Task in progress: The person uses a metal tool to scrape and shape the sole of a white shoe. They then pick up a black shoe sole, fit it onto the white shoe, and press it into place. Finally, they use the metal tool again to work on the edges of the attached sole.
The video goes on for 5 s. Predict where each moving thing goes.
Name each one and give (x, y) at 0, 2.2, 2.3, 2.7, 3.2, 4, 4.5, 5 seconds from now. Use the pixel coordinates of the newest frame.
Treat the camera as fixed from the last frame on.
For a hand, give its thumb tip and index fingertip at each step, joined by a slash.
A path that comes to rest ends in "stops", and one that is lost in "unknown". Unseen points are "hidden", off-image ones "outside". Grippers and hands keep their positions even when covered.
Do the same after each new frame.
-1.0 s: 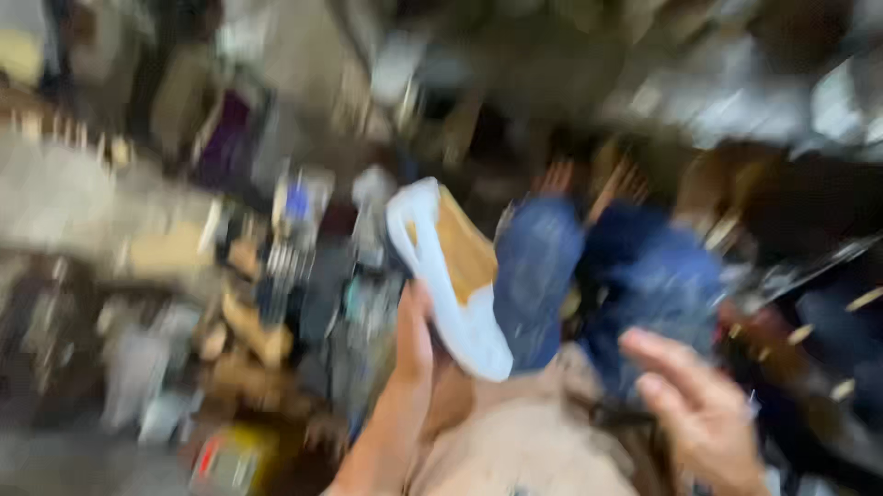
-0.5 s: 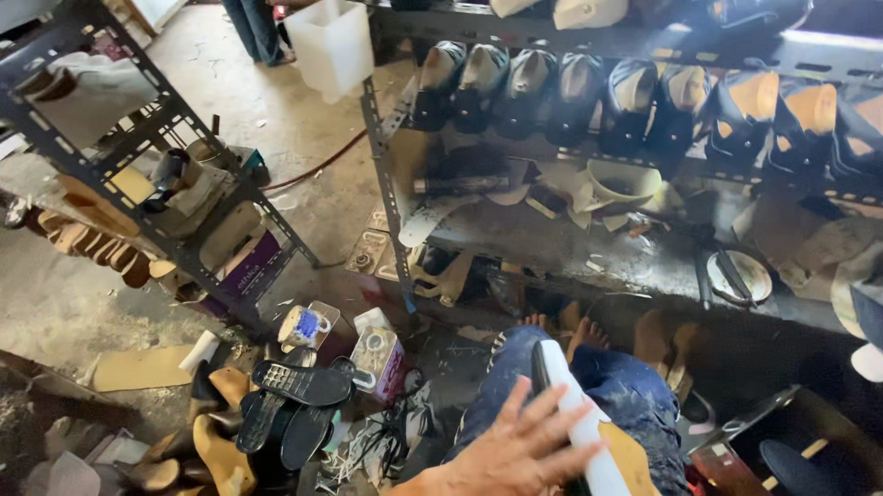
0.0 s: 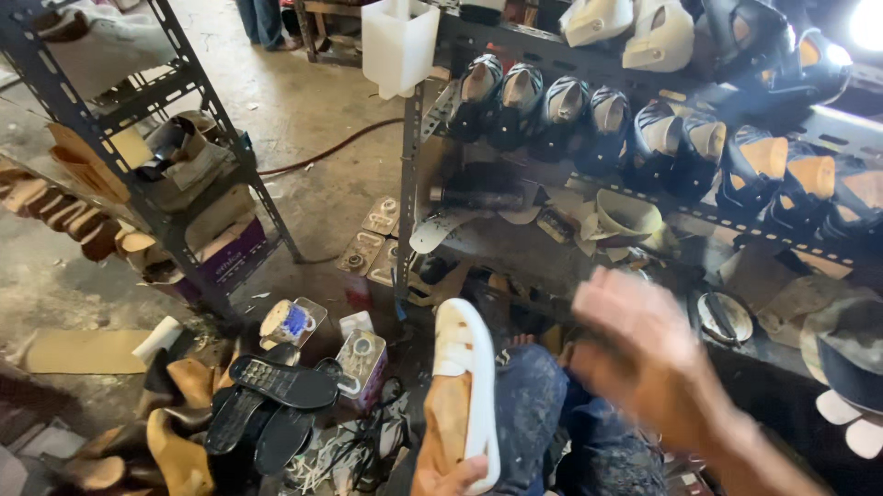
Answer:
white shoe with black sole on a wooden last: (461, 393) (561, 10) (539, 2) stops
white shoe upper on a wooden last: (596, 19) (661, 417) (656, 413) (709, 376) (647, 182) (645, 126) stops
left hand: (485, 469)/(460, 411) outside outside (539, 341)/(542, 321) (552, 428)/(563, 409) (549, 414)/(560, 406) (545, 416)/(554, 410) (554, 412)/(560, 406)
right hand: (575, 359)/(582, 306) (706, 471)/(695, 455) (719, 466)/(702, 456) (745, 482)/(778, 434) (638, 243)/(639, 224) (634, 212)/(636, 177) outside outside

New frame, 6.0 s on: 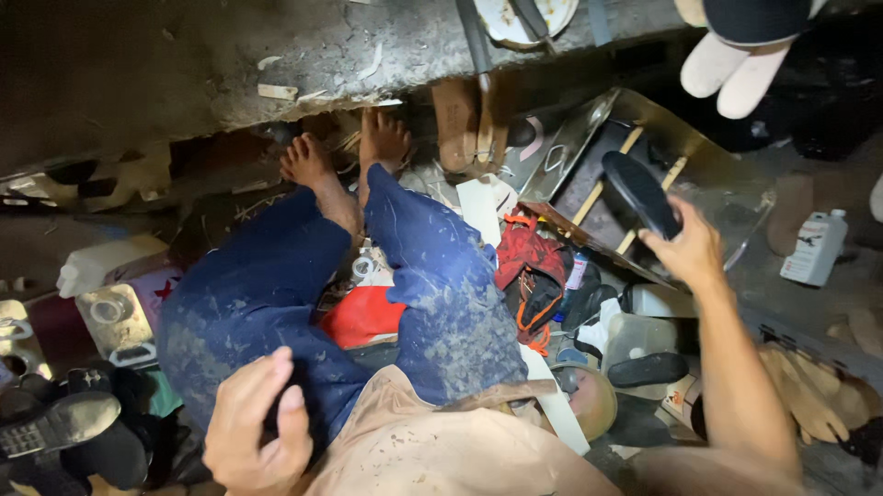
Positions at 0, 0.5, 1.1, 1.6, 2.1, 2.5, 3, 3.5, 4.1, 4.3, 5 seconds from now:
white woven shoe upper on a wooden last: hidden hidden hidden hidden hidden hidden (340, 432) (495, 389) (447, 335) (425, 335) (334, 447)
black rubber shoe sole: (642, 196) (418, 449) (268, 472) (268, 427) (304, 397) (346, 273) (285, 397) (219, 451) (221, 410) (207, 425) outside
left hand: (290, 394)/(288, 370) (319, 401)/(399, 328) (130, 470)/(167, 428) (162, 458)/(137, 394) (189, 464)/(154, 417) (254, 342)/(271, 310) (206, 430)/(190, 407) (105, 476)/(142, 396) (72, 440)/(141, 341) (74, 457)/(131, 343) outside/(86, 484)
right hand: (647, 240)/(670, 205) (492, 427)/(446, 402) (367, 482)/(348, 410) (366, 428)/(292, 373) unknown

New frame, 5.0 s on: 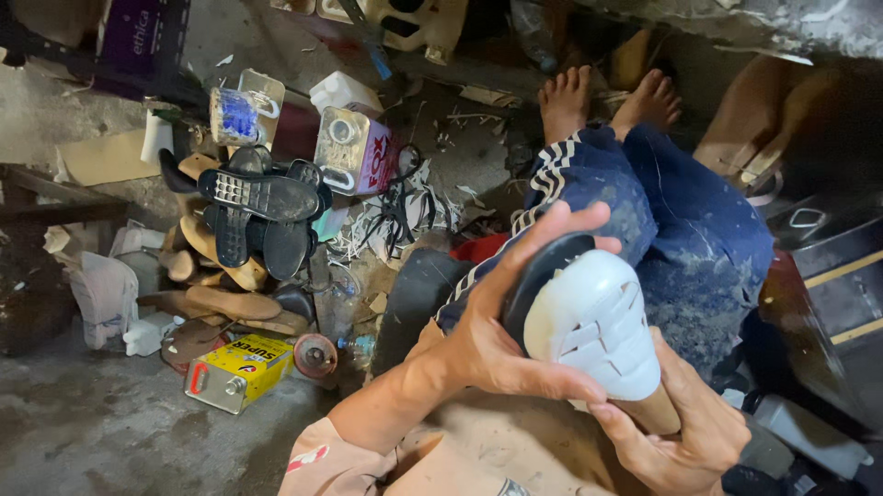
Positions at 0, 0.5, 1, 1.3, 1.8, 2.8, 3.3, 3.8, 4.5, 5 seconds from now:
white woven shoe upper on a wooden last: (596, 335) (595, 325) (590, 320) (590, 317) (590, 318) (589, 312) (644, 374) (688, 382) (695, 371) (672, 377)
black rubber shoe sole: (541, 276) (536, 270) (534, 261) (536, 256) (536, 256) (533, 255) (640, 458) (710, 490) (716, 479) (693, 489)
left hand: (586, 403)/(557, 216) (587, 388)/(567, 214) (589, 379)/(566, 205) (590, 372)/(563, 198) (589, 371)/(565, 199) (593, 344)/(563, 207) outside/(651, 320) outside/(736, 426) outside/(757, 424) outside/(708, 417)
right hand: (602, 395)/(655, 345) (599, 387)/(651, 329) (595, 383)/(645, 323) (596, 384)/(645, 320) (597, 379)/(644, 319) (603, 369)/(642, 310) (685, 252)/(659, 309) outside/(873, 378) outside outside/(788, 493)

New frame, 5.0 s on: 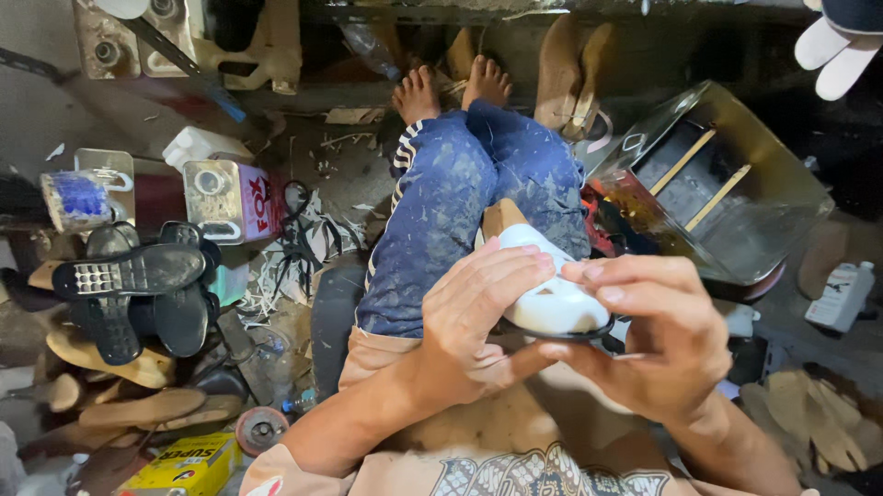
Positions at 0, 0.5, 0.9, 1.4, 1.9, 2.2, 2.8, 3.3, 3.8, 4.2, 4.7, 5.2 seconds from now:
white woven shoe upper on a wooden last: (542, 276) (540, 276) (539, 278) (544, 271) (537, 275) (543, 282) (534, 292) (528, 293) (527, 300) (526, 302) (521, 306) (518, 304)
black rubber shoe sole: (559, 335) (554, 336) (552, 337) (556, 326) (554, 329) (564, 336) (543, 357) (532, 357) (533, 366) (540, 371) (533, 373) (530, 375)
left hand: (564, 354)/(548, 274) (563, 350)/(546, 279) (554, 352)/(540, 281) (574, 340)/(562, 270) (583, 347)/(565, 275) (571, 353)/(556, 285) (553, 368)/(525, 297) (542, 370)/(516, 298) (539, 378)/(516, 308) (531, 379)/(528, 314) (534, 391)/(523, 321) (529, 385)/(517, 320)
right hand: (552, 357)/(614, 303) (552, 354)/(604, 337) (555, 360)/(605, 338) (570, 344)/(606, 324) (572, 340)/(603, 326) (566, 359)/(630, 294) (558, 377)/(590, 346) (540, 376)/(578, 352) (541, 392)/(590, 334) (558, 398)/(605, 324) (553, 394)/(597, 324) (548, 397)/(593, 323)

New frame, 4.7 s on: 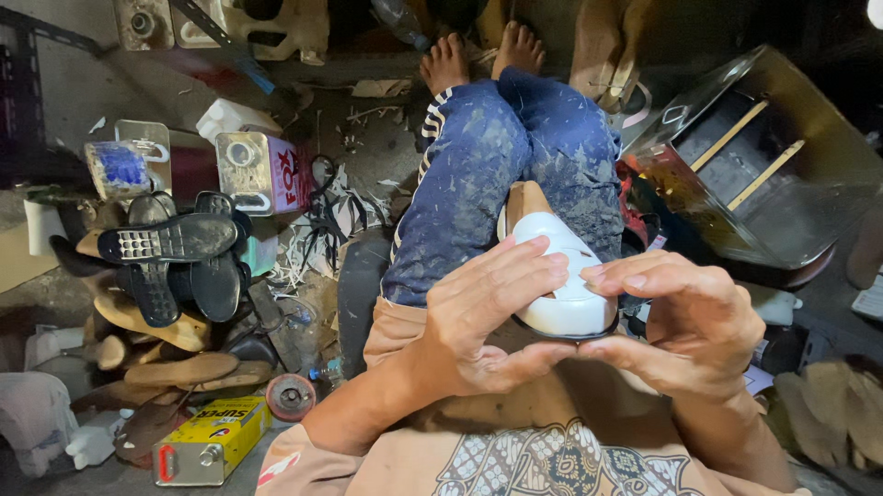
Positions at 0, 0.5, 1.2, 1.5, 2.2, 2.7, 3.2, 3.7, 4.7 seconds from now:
white woven shoe upper on a wooden last: (557, 269) (554, 267) (542, 278) (537, 279) (533, 285) (557, 282) (542, 192) (529, 192) (525, 189)
black rubber shoe sole: (568, 338) (564, 339) (546, 348) (539, 354) (551, 353) (560, 353) (569, 216) (559, 255) (539, 221)
left hand: (569, 355)/(561, 283) (564, 349)/(554, 281) (549, 363)/(538, 296) (550, 368)/(537, 298) (559, 374)/(533, 317) (570, 370)/(573, 305) (517, 323)/(486, 252) (509, 300)/(480, 237) (508, 297)/(477, 238)
right hand: (587, 361)/(639, 290) (581, 364)/(634, 289) (567, 374)/(599, 281) (569, 373)/(600, 300) (561, 361)/(560, 320) (672, 316)/(666, 209) (577, 213)/(606, 110) (562, 280)/(597, 227) (541, 241)/(561, 134)

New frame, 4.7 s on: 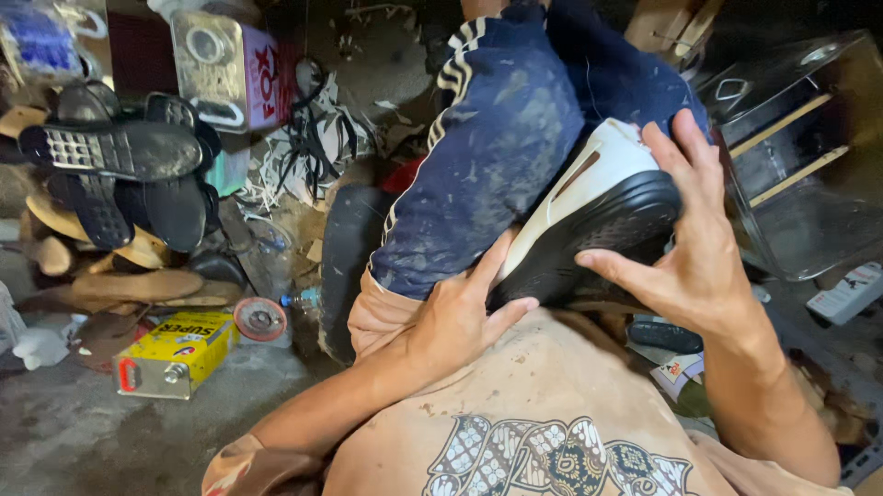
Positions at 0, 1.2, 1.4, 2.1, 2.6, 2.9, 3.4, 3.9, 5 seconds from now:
white woven shoe upper on a wooden last: (582, 193) (621, 169) (608, 184) (575, 232) (624, 196) (624, 185) (623, 180) (616, 165) (581, 275)
black rubber shoe sole: (590, 237) (615, 222) (609, 232) (580, 261) (600, 261) (614, 247) (623, 237) (616, 212) (583, 327)
left hand: (530, 309)/(507, 235) (632, 241)/(604, 172) (596, 262)/(563, 279) (669, 159)/(637, 176) (627, 161)/(665, 127) (624, 268)/(611, 206) (611, 251)/(606, 218) (629, 223)/(596, 187) (565, 358)/(591, 226)
right hand: (588, 262)/(653, 141) (624, 269)/(675, 203) (609, 276)/(677, 246) (629, 281)/(645, 233) (615, 275)/(675, 231) (625, 265)/(674, 208) (623, 268)/(672, 223) (625, 245)/(663, 208) (588, 364)/(670, 265)

